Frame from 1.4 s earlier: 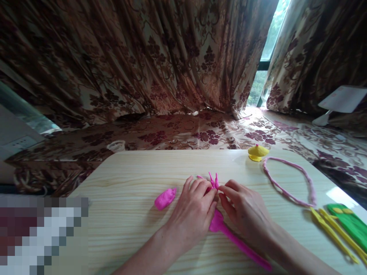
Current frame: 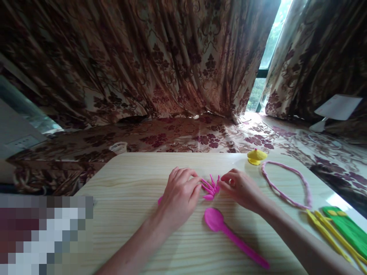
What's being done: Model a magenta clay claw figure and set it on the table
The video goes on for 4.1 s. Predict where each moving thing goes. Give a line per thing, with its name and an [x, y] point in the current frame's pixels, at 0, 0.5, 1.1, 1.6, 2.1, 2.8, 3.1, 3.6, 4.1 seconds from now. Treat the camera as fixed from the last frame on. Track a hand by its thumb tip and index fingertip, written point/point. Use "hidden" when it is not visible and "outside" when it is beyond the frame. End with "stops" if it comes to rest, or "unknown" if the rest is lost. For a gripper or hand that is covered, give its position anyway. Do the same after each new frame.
magenta clay claw figure: [211, 189] [207, 191] [224, 183] [216, 188] [215, 188] [213, 188] [219, 188] [227, 183] [226, 184]
left hand: [200, 185]/[207, 183] [194, 182]/[200, 179] [220, 189]/[218, 181] [219, 190]/[223, 192] [220, 193]/[224, 193] [217, 191]/[222, 195] [221, 193]/[224, 192] [222, 192]/[223, 183] [225, 197]/[226, 200]
right hand: [221, 182]/[222, 187] [215, 187]/[212, 179] [233, 184]/[234, 180] [227, 194]/[223, 193] [225, 194]/[220, 197] [225, 198]/[219, 196] [225, 197]/[218, 195] [228, 190]/[226, 197] [229, 191]/[224, 197]

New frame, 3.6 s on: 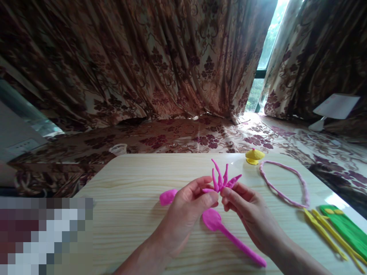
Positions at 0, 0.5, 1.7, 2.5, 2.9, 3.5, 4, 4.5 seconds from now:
magenta clay claw figure: [221, 182] [220, 183] [223, 182] [217, 181] [216, 186] [213, 188] [214, 194] [202, 190]
left hand: [216, 191]/[218, 182] [221, 196]/[222, 199] [214, 189]/[217, 184] [210, 188]/[212, 186] [208, 187]/[214, 191] [208, 186]/[216, 196] [209, 188]/[212, 193] [200, 182]/[202, 189]
right hand: [224, 189]/[222, 196] [224, 190]/[219, 196] [224, 190]/[221, 197] [226, 193]/[223, 194] [221, 204]/[209, 185] [228, 198]/[212, 181] [213, 199]/[211, 189] [213, 192]/[211, 193]

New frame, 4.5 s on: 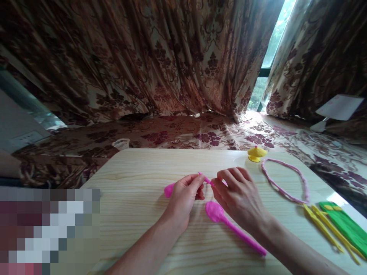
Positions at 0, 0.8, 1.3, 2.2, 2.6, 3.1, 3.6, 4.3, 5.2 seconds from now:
magenta clay claw figure: [209, 182] [222, 182] [223, 183] [228, 179] [221, 181] [227, 183] stops
left hand: [206, 175]/[207, 182] [218, 185]/[223, 186] [224, 188]/[228, 183] [203, 172]/[225, 170] [215, 182]/[224, 177] [227, 195]/[231, 192] [225, 195]/[231, 192] [228, 196]/[230, 192] [230, 197]/[232, 190]
right hand: [217, 186]/[216, 187] [241, 175]/[230, 180] [233, 189]/[222, 174] [220, 208]/[213, 179] [221, 209]/[217, 178] [242, 192]/[225, 181] [241, 192]/[224, 182] [235, 195]/[228, 188] [235, 196]/[231, 193]

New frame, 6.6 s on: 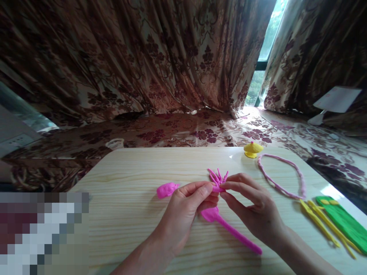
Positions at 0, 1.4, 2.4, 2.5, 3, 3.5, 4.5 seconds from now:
left hand: [212, 187]/[218, 187] [211, 186]/[216, 193] [214, 184]/[217, 184] [213, 184]/[215, 184] [208, 183]/[211, 182] stops
right hand: [225, 197]/[219, 188] [226, 197]/[220, 189] [236, 183]/[232, 188] [235, 183]/[232, 187] [234, 184]/[232, 191] [234, 185]/[232, 191] [233, 184]/[230, 187]

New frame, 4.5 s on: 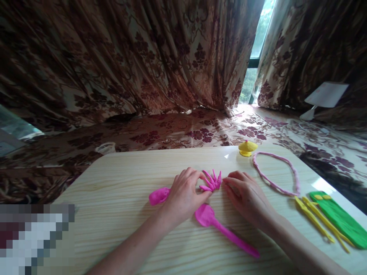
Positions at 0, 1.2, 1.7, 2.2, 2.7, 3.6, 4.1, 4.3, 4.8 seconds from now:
left hand: [207, 189]/[207, 183] [203, 193]/[201, 185] [201, 194]/[199, 187] [200, 188]/[197, 172] [215, 193]/[217, 194] [210, 192]/[212, 192] [211, 194]/[214, 193] [211, 193]/[213, 196] [211, 193]/[210, 199]
right hand: [228, 186]/[225, 190] [222, 176]/[224, 168] [209, 182]/[215, 182] [214, 176]/[211, 174] [222, 181]/[218, 178] [218, 185]/[213, 182] [215, 188]/[213, 187] stops

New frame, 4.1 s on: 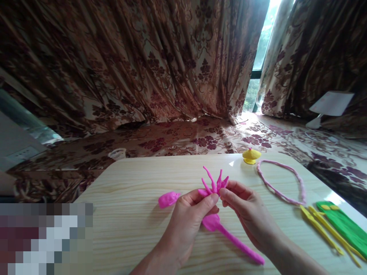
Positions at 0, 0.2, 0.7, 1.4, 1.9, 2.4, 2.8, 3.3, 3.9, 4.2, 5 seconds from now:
magenta clay claw figure: [214, 186] [214, 186] [212, 188] [207, 188] [206, 190] [207, 190] [208, 189] [212, 185] [215, 186] [202, 196] [195, 210]
left hand: [218, 196]/[220, 196] [217, 196]/[219, 199] [217, 196]/[216, 202] [213, 193]/[215, 197] [213, 193]/[216, 192] [214, 195]/[217, 195] [215, 196]/[216, 196] [214, 195]/[217, 191] [214, 194]/[217, 190] [191, 216]/[193, 211] [197, 251]/[202, 227]
right hand: [221, 191]/[219, 190] [221, 191]/[219, 189] [222, 191]/[218, 191] [219, 192]/[215, 193] [216, 198]/[211, 193] [218, 195]/[217, 195] [220, 193]/[219, 193] [219, 193]/[217, 185] [221, 190]/[222, 177] [210, 199]/[211, 188] [203, 206]/[198, 201]

